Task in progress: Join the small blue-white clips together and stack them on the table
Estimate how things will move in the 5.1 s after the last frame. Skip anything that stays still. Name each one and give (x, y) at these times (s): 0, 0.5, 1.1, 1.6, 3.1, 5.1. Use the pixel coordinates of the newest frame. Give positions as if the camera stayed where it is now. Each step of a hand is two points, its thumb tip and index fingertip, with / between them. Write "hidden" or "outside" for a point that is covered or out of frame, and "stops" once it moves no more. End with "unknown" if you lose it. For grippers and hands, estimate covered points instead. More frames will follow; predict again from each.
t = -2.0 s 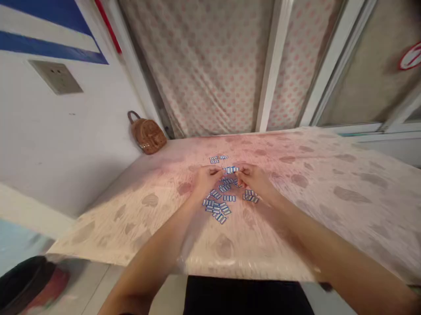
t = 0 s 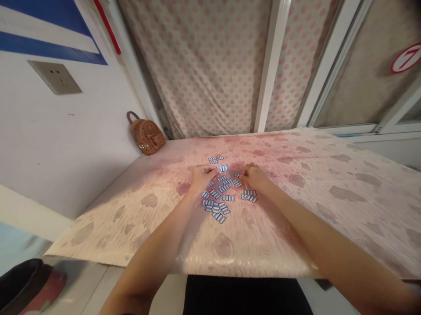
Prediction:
blue-white clip: (238, 176) (239, 165) (230, 171) hidden hidden hidden
left hand: (219, 170)/(220, 172) (219, 170)/(220, 172) (225, 172)/(225, 174) (228, 173)/(227, 174) (229, 172)/(226, 173) (224, 159)/(217, 158)
right hand: (242, 176)/(244, 176) (244, 167)/(240, 165) (235, 173)/(239, 179) (234, 173)/(236, 175) (233, 171)/(236, 176) (257, 167)/(256, 172)

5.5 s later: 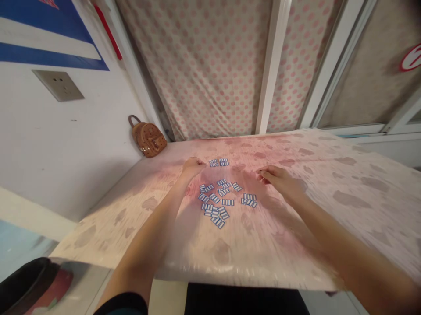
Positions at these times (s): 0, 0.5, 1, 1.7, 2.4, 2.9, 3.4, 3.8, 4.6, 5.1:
left hand: (205, 167)/(204, 168) (207, 165)/(209, 160) (207, 165)/(210, 157) (222, 183)/(217, 182) (230, 181)/(226, 177) (226, 182)/(225, 180) (228, 173)/(228, 179) (233, 174)/(233, 176) stops
right hand: (259, 172)/(259, 176) (248, 169)/(246, 172) (251, 168)/(248, 170) (239, 171)/(235, 172) (241, 172)/(240, 174) (243, 168)/(245, 171) (237, 174)/(240, 177) stops

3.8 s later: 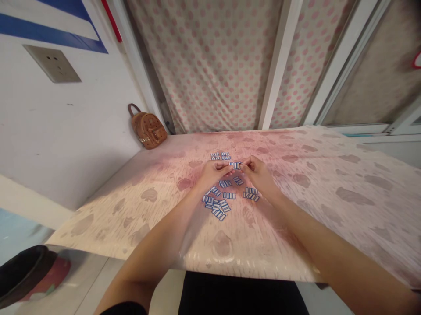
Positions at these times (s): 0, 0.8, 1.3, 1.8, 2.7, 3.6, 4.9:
blue-white clip stack: (236, 165) (235, 165) (236, 165) (234, 165) (235, 167) (228, 171) (254, 157)
blue-white clip: (238, 181) (238, 181) (238, 181) (238, 181) (238, 181) (246, 168) hidden
left hand: (236, 166)/(235, 169) (238, 167)/(238, 168) (238, 167)/(238, 170) (234, 165)/(232, 170) (232, 165)/(232, 167) (222, 170)/(224, 172) (242, 184)/(237, 180)
right hand: (242, 165)/(244, 169) (240, 166)/(242, 170) (240, 165)/(242, 169) (237, 170)/(234, 158) (240, 165)/(239, 168) (248, 171)/(243, 170) (254, 156)/(258, 156)

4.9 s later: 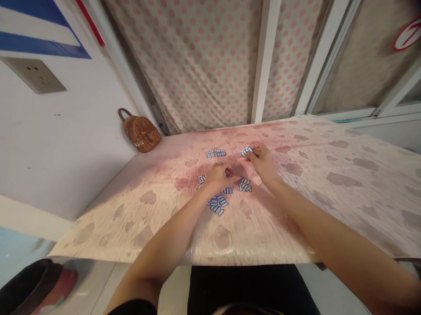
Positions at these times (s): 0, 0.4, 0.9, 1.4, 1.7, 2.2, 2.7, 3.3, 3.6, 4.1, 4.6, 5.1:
blue-white clip stack: (247, 151) (247, 152) (248, 150) (247, 151) (247, 151) (246, 151) (244, 154) (243, 154) (242, 154) (232, 158) (229, 161) (228, 161)
blue-white clip: hidden hidden (223, 202) (223, 202) (223, 202) (225, 201) (226, 189) (231, 179) (240, 187) (229, 162) hidden hidden
left hand: (238, 178)/(233, 175) (240, 178)/(233, 173) (208, 179)/(205, 177) (210, 186)/(208, 183) (212, 191)/(209, 183) (221, 206)/(220, 198) (224, 186)/(222, 184) (229, 178)/(226, 177) (239, 188)/(235, 186) (226, 163)/(223, 166) (225, 163)/(221, 165) (225, 162)/(225, 161)
right hand: (247, 150)/(251, 150) (247, 150)/(250, 150) (248, 149)/(250, 149) (248, 150)/(250, 149) (247, 151)/(249, 150) (247, 151)/(249, 150) (246, 154)/(248, 153) (242, 155)/(246, 155) (241, 153)/(246, 157) (235, 158)/(237, 164) (231, 159)/(230, 165) (229, 159)/(232, 166)

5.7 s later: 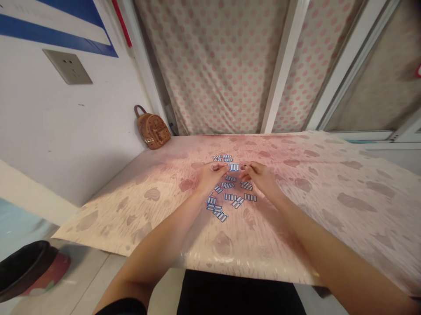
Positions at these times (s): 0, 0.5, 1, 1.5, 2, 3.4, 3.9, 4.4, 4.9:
blue-white clip stack: (234, 167) (230, 167) (230, 167) (230, 168) (234, 171) (237, 175) (238, 172) (232, 168) (231, 170)
blue-white clip: (247, 185) (245, 185) (245, 185) (245, 166) (238, 172) hidden hidden hidden hidden
left hand: (231, 167)/(230, 167) (226, 166)/(226, 167) (226, 166)/(225, 167) (226, 167)/(225, 168) (231, 170)/(230, 171) (236, 175)/(237, 175) (236, 170)/(234, 172) (228, 167)/(227, 168) (228, 168)/(227, 169)
right hand: (243, 167)/(242, 171) (246, 186)/(247, 184) (246, 187)/(245, 182) (248, 172)/(241, 173) (240, 177)/(248, 185) (241, 177)/(245, 185) (239, 177)/(235, 170) (247, 185)/(251, 187) (247, 183)/(246, 180)

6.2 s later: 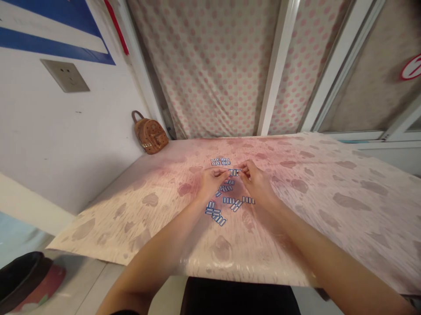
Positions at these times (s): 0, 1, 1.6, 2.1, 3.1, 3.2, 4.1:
blue-white clip: (248, 200) (248, 200) (248, 200) (246, 200) (237, 174) stops
right hand: (241, 173)/(240, 169) (237, 175)/(235, 167) (241, 181)/(243, 180) (250, 202)/(250, 199) (242, 174)/(246, 179) stops

